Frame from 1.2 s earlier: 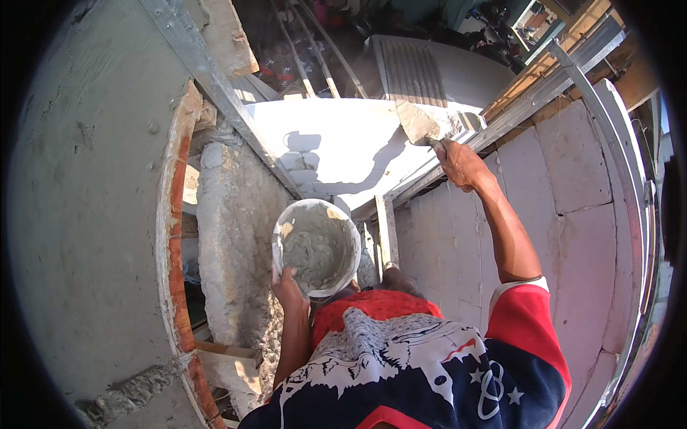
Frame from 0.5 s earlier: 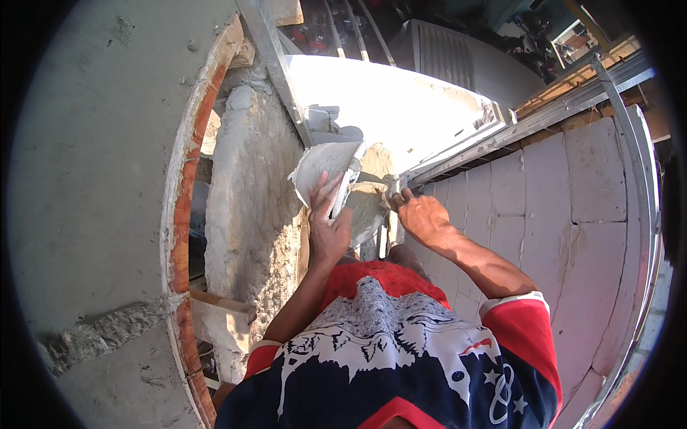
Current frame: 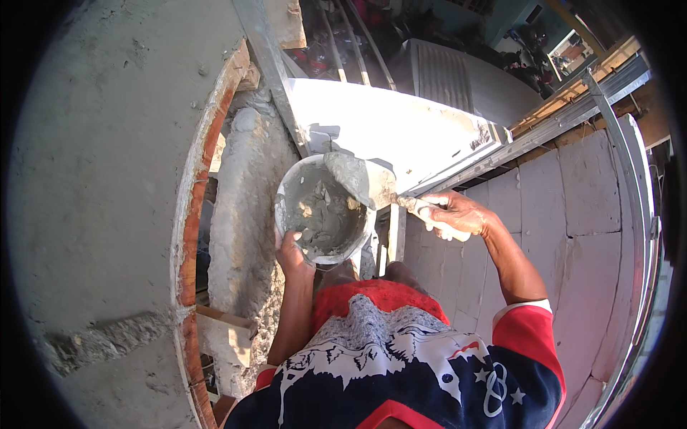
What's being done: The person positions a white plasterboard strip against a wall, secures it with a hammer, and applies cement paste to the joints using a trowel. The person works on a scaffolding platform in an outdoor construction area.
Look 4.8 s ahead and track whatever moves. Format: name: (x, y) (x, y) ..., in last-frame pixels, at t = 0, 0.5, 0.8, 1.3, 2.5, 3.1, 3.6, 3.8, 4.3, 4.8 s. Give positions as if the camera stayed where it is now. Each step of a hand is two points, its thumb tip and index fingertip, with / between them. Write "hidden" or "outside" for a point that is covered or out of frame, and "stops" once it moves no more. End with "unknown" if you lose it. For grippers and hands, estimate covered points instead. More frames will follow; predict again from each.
white plastic mortar bucket: (324, 210) (310, 239) (316, 236) (340, 203) (319, 245) (321, 248) (355, 257) (374, 263) (387, 270) (390, 252)
wooden-handled trowel: (381, 191) (402, 94) (433, 109) (382, 228) (368, 77) (451, 114) (458, 125) (470, 141) (414, 252) (405, 259)
left hand: (298, 237)/(287, 212) (288, 262)/(277, 241) (294, 254)/(285, 234) (349, 232)/(349, 206) (297, 267)/(287, 247) (300, 267)/(289, 248) (336, 271)/(328, 256) (357, 275)/(348, 261) (380, 280)/(368, 278) (385, 260)/(376, 253)
right hand: (424, 213)/(417, 209) (433, 132)/(434, 115) (460, 145)/(460, 126) (389, 247)/(392, 240) (402, 111)/(399, 94) (479, 144)/(477, 126) (486, 161)/(482, 142) (487, 182)/(488, 162) (435, 271)/(434, 261) (420, 272)/(424, 265)

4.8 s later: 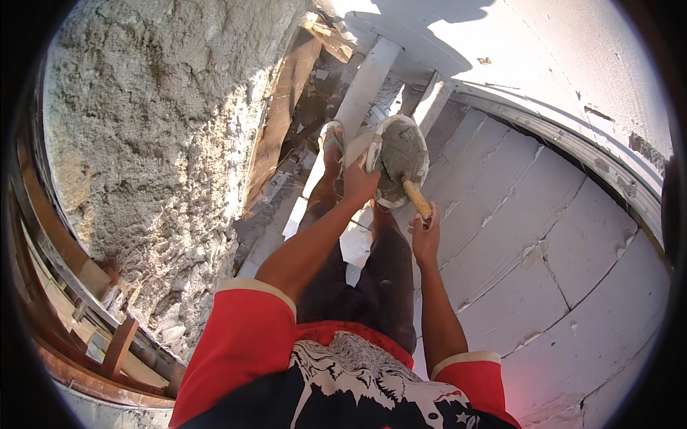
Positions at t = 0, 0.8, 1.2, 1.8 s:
white plastic mortar bucket: (391, 161) (433, 137) stops
wooden-handled trowel: (408, 180) (433, 150) (433, 149) (429, 147)
left hand: (376, 171)/(369, 152) (417, 142)/(412, 129) (416, 142)/(411, 129) (413, 144)/(406, 130)
right hand: (417, 214)/(429, 203) (393, 254)/(401, 242) (385, 248)/(392, 238) (385, 247)/(390, 239)

